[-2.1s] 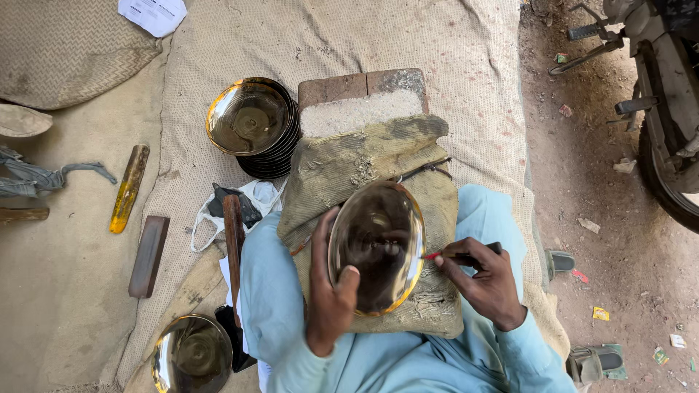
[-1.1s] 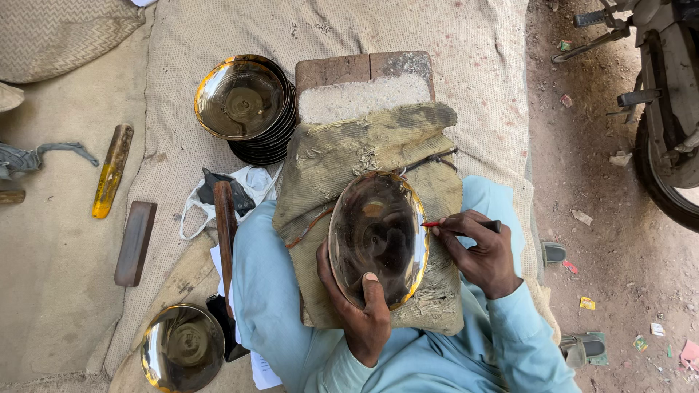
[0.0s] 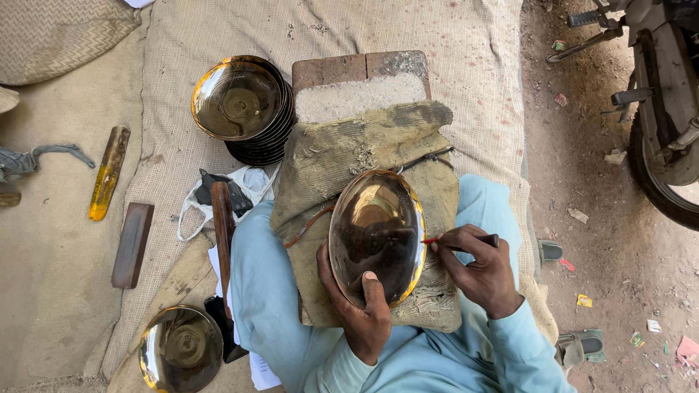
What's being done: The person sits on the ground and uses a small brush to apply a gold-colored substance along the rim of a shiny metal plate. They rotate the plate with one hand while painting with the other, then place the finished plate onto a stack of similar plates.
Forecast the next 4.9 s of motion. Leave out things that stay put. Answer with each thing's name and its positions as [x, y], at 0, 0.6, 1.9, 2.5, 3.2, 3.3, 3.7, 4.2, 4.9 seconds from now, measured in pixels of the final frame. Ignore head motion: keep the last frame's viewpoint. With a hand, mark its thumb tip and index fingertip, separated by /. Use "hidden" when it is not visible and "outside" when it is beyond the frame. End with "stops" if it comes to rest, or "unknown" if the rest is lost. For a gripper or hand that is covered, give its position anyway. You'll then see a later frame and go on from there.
red-tipped hand tool: [460, 240] [461, 253] [469, 240] [461, 228] [462, 224] [464, 232] [459, 242] [460, 238] hidden
left hand: [369, 276]/[325, 242] [370, 276]/[325, 246] [354, 257]/[319, 208] [360, 270]/[322, 231] [362, 273]/[322, 234] [364, 272]/[323, 238] [365, 277]/[322, 246] stops
right hand: [440, 248]/[439, 241] [436, 250]/[441, 247] [441, 242]/[447, 237] [435, 225]/[439, 223] [439, 236]/[443, 229] [438, 236]/[445, 229] [435, 238]/[440, 235] [436, 251]/[438, 244] [436, 253]/[441, 236]

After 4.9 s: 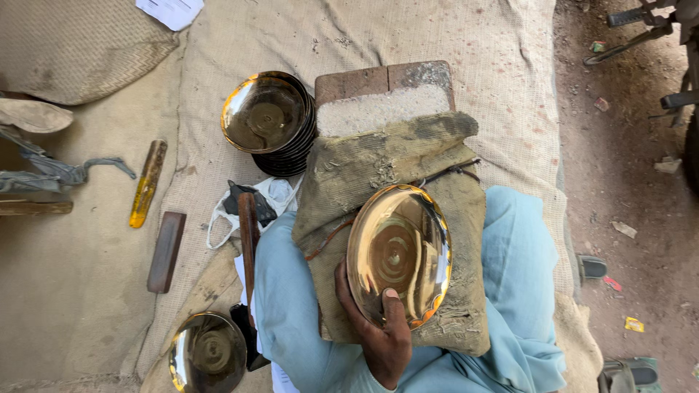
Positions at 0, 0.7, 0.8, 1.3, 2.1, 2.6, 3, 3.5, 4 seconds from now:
red-tipped hand tool: hidden hidden hidden [498, 251] [489, 242] [497, 247] [494, 262] [493, 254] [511, 235]
left hand: [388, 295]/[344, 262] [381, 288]/[360, 231] [378, 286]/[359, 223] [390, 300]/[342, 263] [390, 303]/[345, 262] [393, 302]/[343, 264] [394, 304]/[345, 266] [393, 299]/[344, 261] [394, 284]/[350, 237]
right hand: [465, 267]/[470, 250] [455, 250]/[458, 228] [475, 264]/[478, 240] [470, 253]/[477, 244] [463, 244]/[467, 238] [470, 254]/[476, 247] [465, 257]/[473, 254] [470, 266]/[472, 257] [483, 245]/[488, 236]

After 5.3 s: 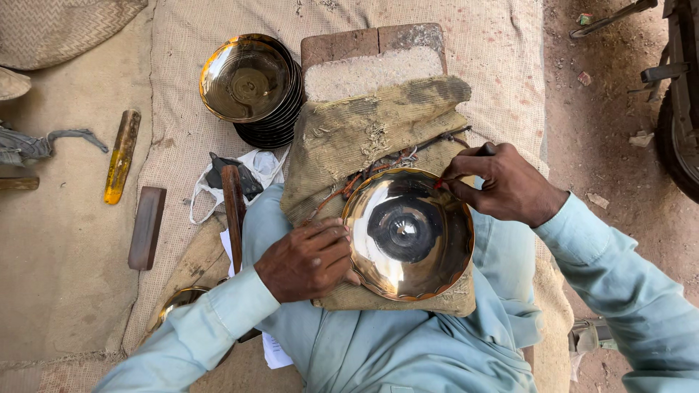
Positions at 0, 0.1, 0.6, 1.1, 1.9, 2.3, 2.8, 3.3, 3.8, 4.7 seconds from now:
shiny brass plate: [407, 234] [407, 233] [411, 231] [407, 229] [407, 225] [411, 226] [411, 225] [415, 223] [414, 223] [412, 218]
red-tipped hand tool: [463, 167] [467, 171] [503, 206] [497, 201] [500, 207] [496, 186] [496, 191] [503, 191] [507, 193] [500, 184]
left hand: [356, 278]/[341, 259] [366, 288]/[342, 276] [424, 303]/[390, 310] [423, 305]/[400, 285] [439, 299]/[403, 299] [377, 280]/[357, 262] [363, 275]/[352, 246] [385, 288]/[365, 262] [401, 294]/[385, 266] [398, 287]/[368, 273]
right hand: [452, 187]/[446, 181] [455, 192]/[451, 184] [479, 215]/[477, 211] [470, 208]/[470, 203] [477, 212]/[477, 208] [473, 196]/[473, 192] [475, 202]/[475, 199] [481, 200]/[478, 196] [482, 202]/[483, 196] [478, 194]/[476, 188]

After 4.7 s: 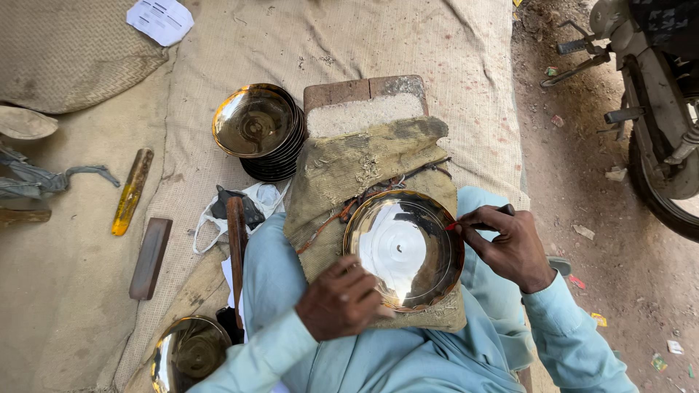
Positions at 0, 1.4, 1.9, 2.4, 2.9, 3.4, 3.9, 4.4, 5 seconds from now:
red-tipped hand tool: [479, 218] [482, 230] [485, 233] [481, 235] [481, 238] [483, 238] [462, 205] [461, 207] [467, 217]
left hand: [393, 316]/[365, 303] [414, 319]/[386, 313] [416, 320]/[387, 315] [421, 318]/[391, 316] [424, 315]/[395, 310] [403, 320]/[381, 304] [351, 290]/[352, 256] [389, 307]/[361, 298] [399, 312]/[370, 299]
right hand: [462, 228]/[459, 222] [463, 237]/[461, 231] [466, 239]/[463, 232] [465, 244]/[460, 237] [465, 246]/[460, 238] [462, 244]/[463, 238] [448, 216]/[447, 209] [448, 217]/[447, 212] [452, 224]/[450, 222]

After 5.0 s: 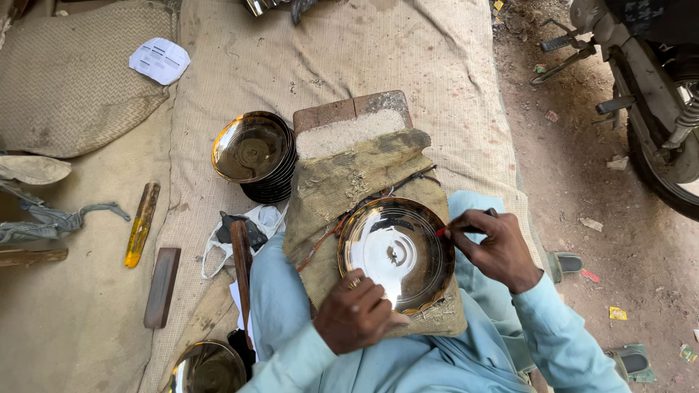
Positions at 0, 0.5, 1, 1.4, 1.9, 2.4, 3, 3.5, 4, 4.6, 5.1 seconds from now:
red-tipped hand tool: [465, 223] [467, 224] [468, 228] [469, 234] [473, 242] [472, 236] [475, 244] [450, 211] [457, 217] [476, 245] [465, 221]
left hand: [406, 322]/[377, 311] [404, 318]/[377, 309] [402, 320]/[376, 312] [412, 317]/[384, 319] [426, 318]/[396, 320] [378, 314]/[361, 302] [406, 327]/[390, 303] [353, 304]/[349, 267] [383, 316]/[353, 310] [445, 300]/[419, 305] [370, 303]/[352, 287]
right hand: [452, 231]/[450, 229] [452, 232]/[453, 228] [452, 236]/[453, 232] [454, 241]/[454, 236] [457, 248]/[459, 243] [456, 243]/[456, 239] [459, 250]/[461, 244] [440, 224]/[439, 217] [447, 229]/[446, 225] [459, 250]/[463, 247] [453, 229]/[453, 226]

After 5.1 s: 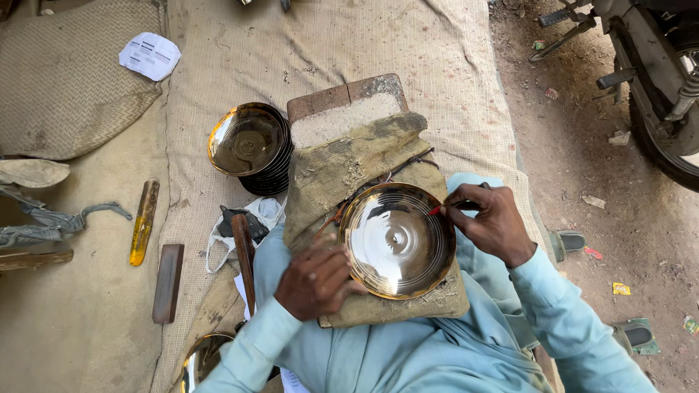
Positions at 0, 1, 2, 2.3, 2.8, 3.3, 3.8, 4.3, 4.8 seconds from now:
shiny brass plate: [398, 240] [399, 247] [397, 237] [400, 247] [389, 240] [364, 258] [236, 159] [244, 135] [244, 135]
red-tipped hand tool: [459, 200] [460, 204] [474, 232] [470, 218] [467, 241] [466, 245] [447, 267] [444, 261] [440, 266]
shiny brass plate: [203, 360] [203, 360] [203, 360] [203, 360] [203, 360] [203, 360] [203, 360] [203, 367] [203, 384]
left hand: [366, 286]/[348, 272] [354, 288]/[346, 253] [441, 294]/[417, 290] [374, 300]/[359, 280] [420, 295]/[392, 295] [319, 264]/[320, 257] [226, 194]/[216, 196] [182, 362]/[140, 376] outside
right hand: [447, 209]/[447, 205] [447, 214]/[449, 212] [456, 234]/[461, 231] [453, 224]/[458, 222] [451, 243]/[455, 239] [456, 253]/[473, 238] [446, 269]/[454, 260] [442, 259]/[451, 257] [439, 265]/[448, 257]

